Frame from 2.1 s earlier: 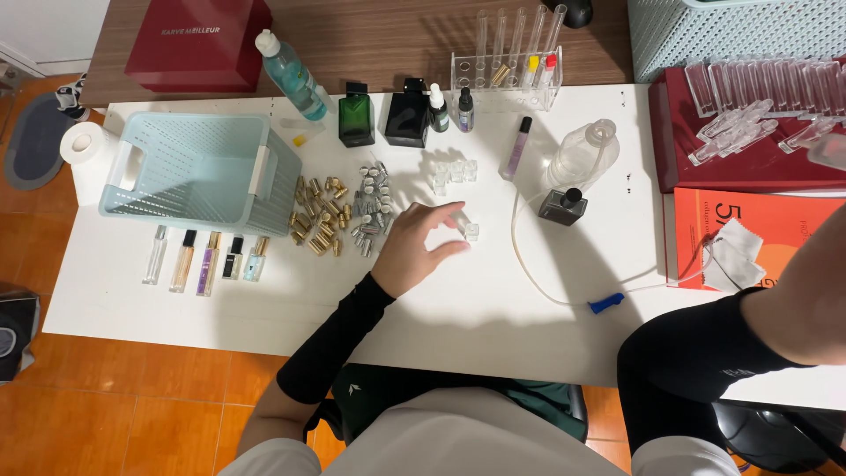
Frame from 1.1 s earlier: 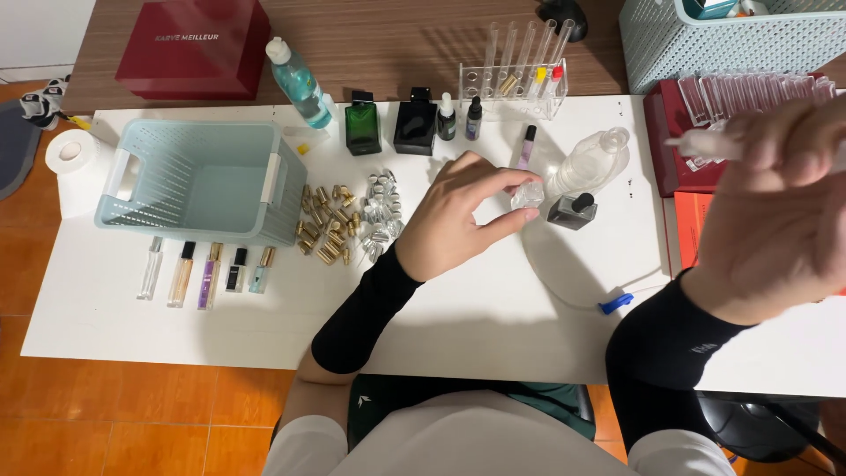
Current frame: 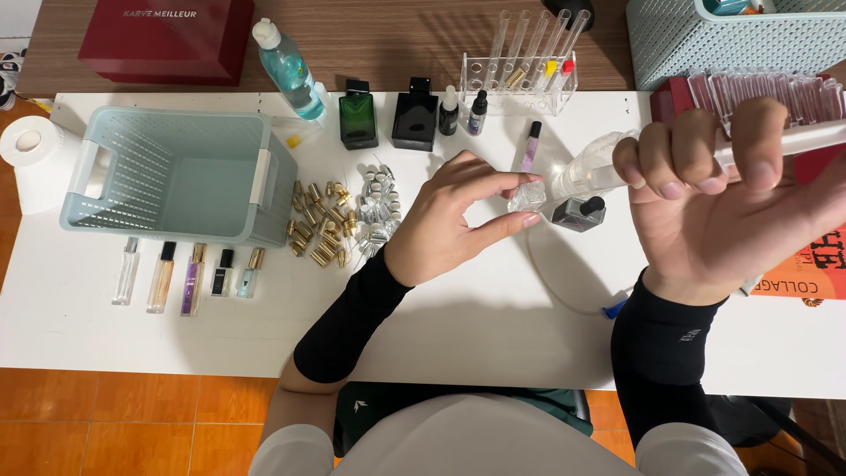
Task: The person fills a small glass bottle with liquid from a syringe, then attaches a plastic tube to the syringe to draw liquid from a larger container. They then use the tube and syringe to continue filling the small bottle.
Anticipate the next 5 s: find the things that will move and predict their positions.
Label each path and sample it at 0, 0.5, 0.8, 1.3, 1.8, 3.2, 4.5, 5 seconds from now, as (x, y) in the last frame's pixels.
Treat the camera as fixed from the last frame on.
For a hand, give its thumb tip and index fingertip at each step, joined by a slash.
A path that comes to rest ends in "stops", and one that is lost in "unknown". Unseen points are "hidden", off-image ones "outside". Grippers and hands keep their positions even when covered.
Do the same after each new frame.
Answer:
small clear glass bottle: (526, 197) (529, 200) (532, 201) (534, 202) (532, 201) (531, 208) (526, 202) (501, 170)
plastic syringe: (720, 156) (701, 147) (685, 145) (659, 141) (644, 145) (612, 159) (629, 159) (570, 184)
left hand: (531, 226)/(537, 179) (534, 227)/(539, 185) (537, 227)/(539, 187) (538, 228)/(545, 186) (537, 227)/(547, 185) (536, 235)/(545, 191) (531, 230)/(538, 187) (508, 201)/(498, 109)
right hand: outside/(749, 194) outside/(731, 185) (844, 102)/(729, 176) (796, 91)/(703, 168) (771, 93)/(700, 170) (682, 128)/(685, 155) (735, 105)/(696, 136) (509, 188)/(516, 154)

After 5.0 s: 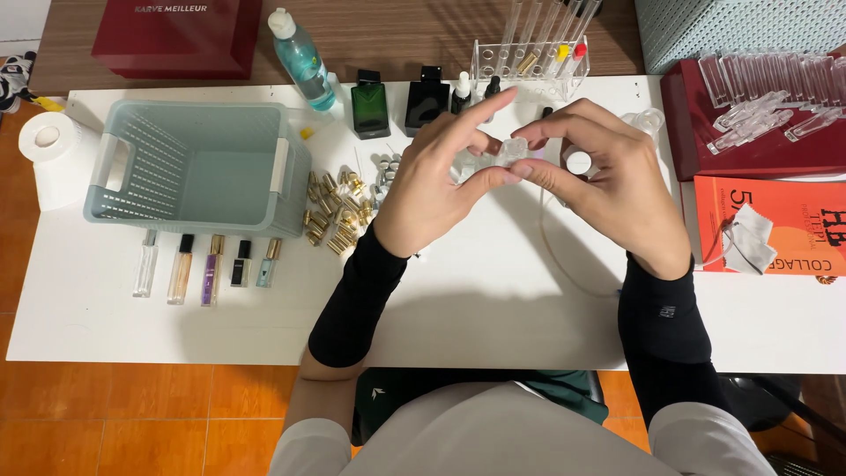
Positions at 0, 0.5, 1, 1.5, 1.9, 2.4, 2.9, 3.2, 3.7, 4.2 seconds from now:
small clear glass bottle: (510, 152) (531, 160) (521, 180) (519, 176) (511, 174) (510, 175) hidden hidden hidden hidden
plastic syringe: (578, 163) (585, 167) (550, 186) (545, 183) (536, 181) (536, 184) (528, 185) (532, 183) (525, 183) (525, 182)
left hand: (517, 182)/(506, 91) (372, 87)/(353, 35) (132, 135)/(219, 123) (171, 132)/(230, 122) (198, 123)/(258, 123) (484, 172)/(483, 118) (486, 191)/(493, 128) (485, 188)/(492, 124) (489, 183)/(492, 147) (494, 184)/(495, 149)
right hand: (518, 169)/(524, 136) (539, 172)/(547, 146) (524, 191)/(532, 174) (521, 185)/(529, 168) (513, 183)/(520, 164) (516, 182)/(522, 175) (510, 183)/(518, 178) stops

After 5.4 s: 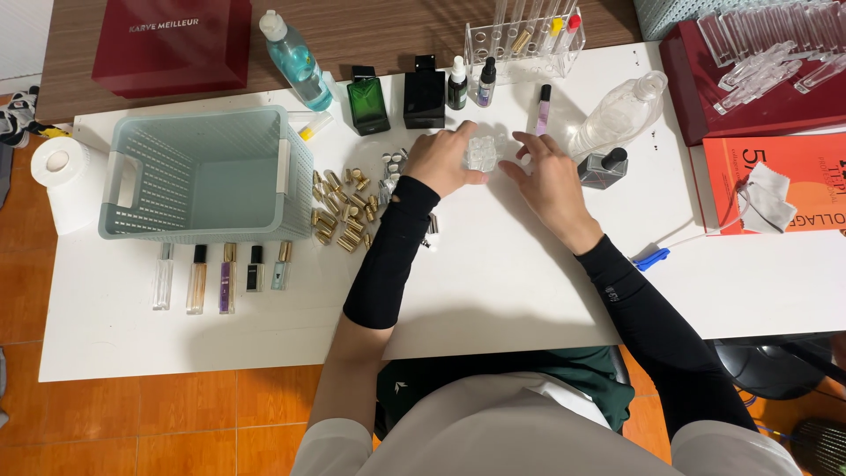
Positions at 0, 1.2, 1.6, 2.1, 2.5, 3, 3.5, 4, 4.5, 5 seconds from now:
plastic syringe: (525, 159) (654, 254) (551, 208) (622, 116) (571, 121) (541, 143) (539, 137) (533, 138) (531, 161) (577, 147)
clear plastic tube with blue tip: (649, 260) (544, 262) (497, 189) (455, 155) (432, 173) (426, 169) (425, 165) (428, 159) (452, 163) (464, 157)
left hand: (484, 182)/(471, 131) (547, 215)/(560, 180) (506, 170)/(508, 149) (465, 153)/(466, 131) (445, 138)/(458, 124) (450, 139)/(452, 124) (453, 137)/(455, 119) (455, 134)/(454, 117) (439, 141)/(454, 140) (472, 151)/(472, 124)
right hand: (502, 167)/(516, 138) (608, 220)/(619, 205) (511, 216)/(523, 173) (595, 134)/(633, 111) (562, 136)/(574, 99) (514, 158)/(521, 118) (511, 154)/(519, 118) (509, 155)/(516, 120) (509, 179)/(517, 146) (553, 154)/(561, 122)

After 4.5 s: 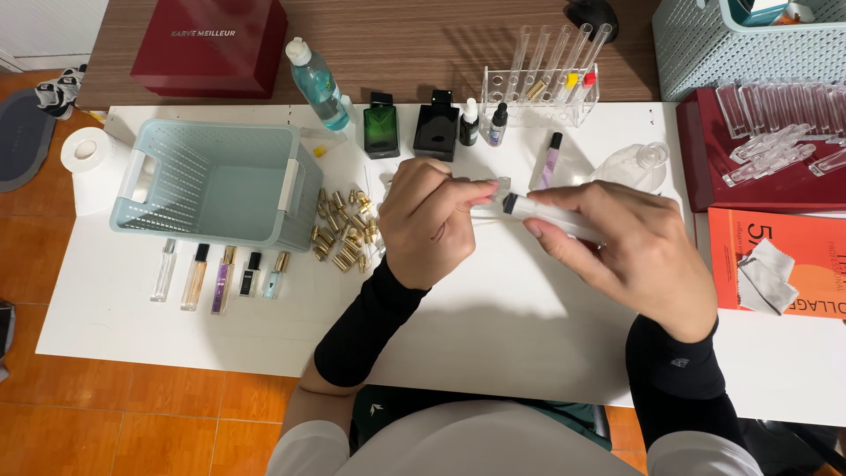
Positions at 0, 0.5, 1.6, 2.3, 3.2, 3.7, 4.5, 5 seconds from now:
plastic syringe: (562, 218) (611, 213) (824, 146) (809, 206) (750, 184) (691, 243) (576, 272) (581, 259)
clear plastic tube with blue tip: (478, 198) (493, 194) (658, 99) (620, 124) (609, 113) (560, 150) (481, 163) (515, 149)
left hand: (472, 184)/(487, 188) (504, 200)/(509, 177) (507, 201)/(527, 160) (515, 224)/(492, 156) (503, 249)/(498, 204) (526, 275)/(549, 250) (542, 226)/(584, 245) (549, 214)/(606, 238)
right hand: (537, 232)/(549, 201) (585, 216)/(598, 185) (823, 189)/(798, 159) (791, 216)/(811, 190) (736, 189)/(752, 169) (685, 249)/(697, 222) (592, 304)/(616, 312) (579, 298)/(578, 312)

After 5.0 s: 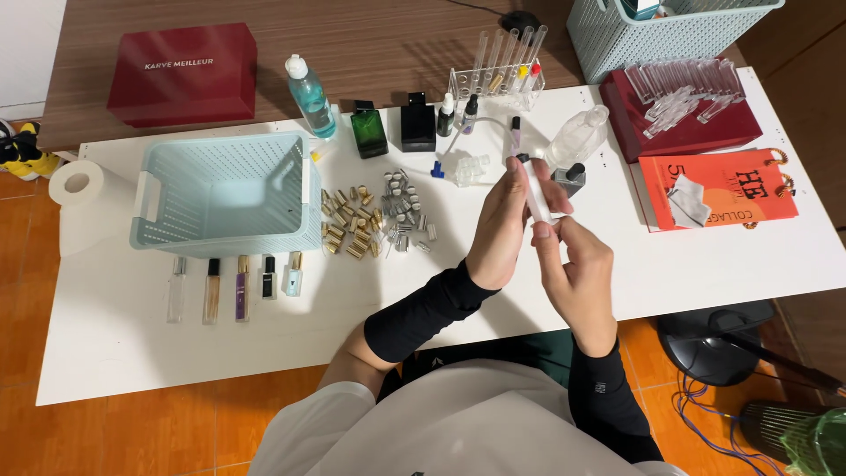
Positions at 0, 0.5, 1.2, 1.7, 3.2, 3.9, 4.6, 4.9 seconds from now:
plastic syringe: (537, 196) (540, 210) (580, 193) (669, 199) (678, 151) (657, 149) (651, 161) (656, 165)
clear plastic tube with blue tip: (473, 122) (486, 130) (514, 111) (555, 157) (546, 221) (546, 225) (539, 226) (537, 229)
left hand: (509, 162)/(550, 175) (508, 159)/(539, 183) (543, 135)/(575, 157) (584, 178)/(614, 192) (571, 179)/(577, 171) (574, 180)/(579, 168) (571, 181)/(576, 175) (574, 185)/(580, 189)
right hand: (540, 226)/(542, 241) (548, 259)/(562, 262) (601, 261)/(621, 267) (693, 232)/(677, 198) (790, 136)/(690, 160) (738, 114)/(681, 155) (742, 132)/(672, 170) (750, 132)/(676, 174)

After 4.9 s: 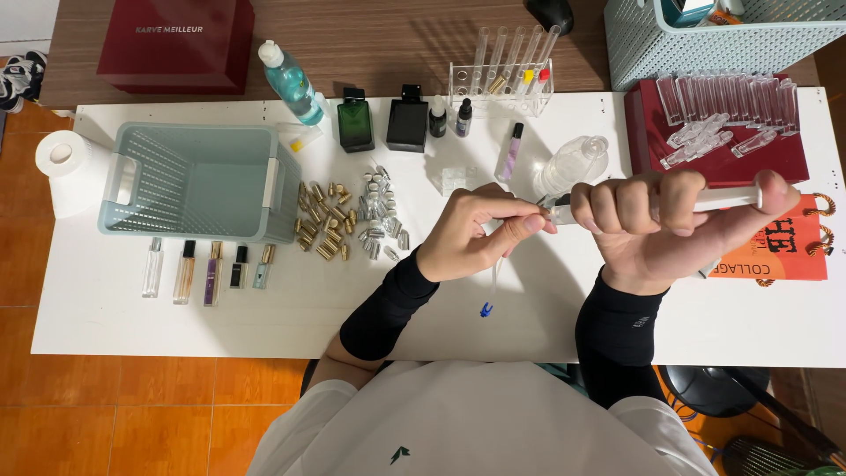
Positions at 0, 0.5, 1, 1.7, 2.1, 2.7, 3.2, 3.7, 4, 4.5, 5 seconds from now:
plastic syringe: (657, 205) (692, 230) (510, 250) (489, 245) (508, 244) (521, 237) (527, 242) (529, 225) (594, 237) (836, 219) outside
clear plastic tube with blue tip: (496, 258) (467, 235) (399, 197) (409, 191) (380, 125) (389, 133) (393, 138) (433, 169) (453, 179) (625, 255) (655, 233)
left hand: (539, 221)/(550, 224) (491, 188)/(508, 196) (349, 135)/(376, 128) (268, 140)/(310, 110) (475, 217)/(472, 192) (469, 194)/(472, 176) (469, 188)/(478, 184) (479, 199)/(490, 199) (512, 227)/(521, 224) (607, 266)/(623, 257) (620, 256)/(634, 242)
right hand: (787, 188)/(676, 222) (800, 276)/(679, 240) (484, 284)/(476, 218) (490, 252)/(473, 229) (495, 250)/(488, 236) (507, 234)/(490, 204) (514, 236)/(492, 206) (486, 220)/(505, 209) (562, 234)/(567, 205) outside/(834, 274) outside

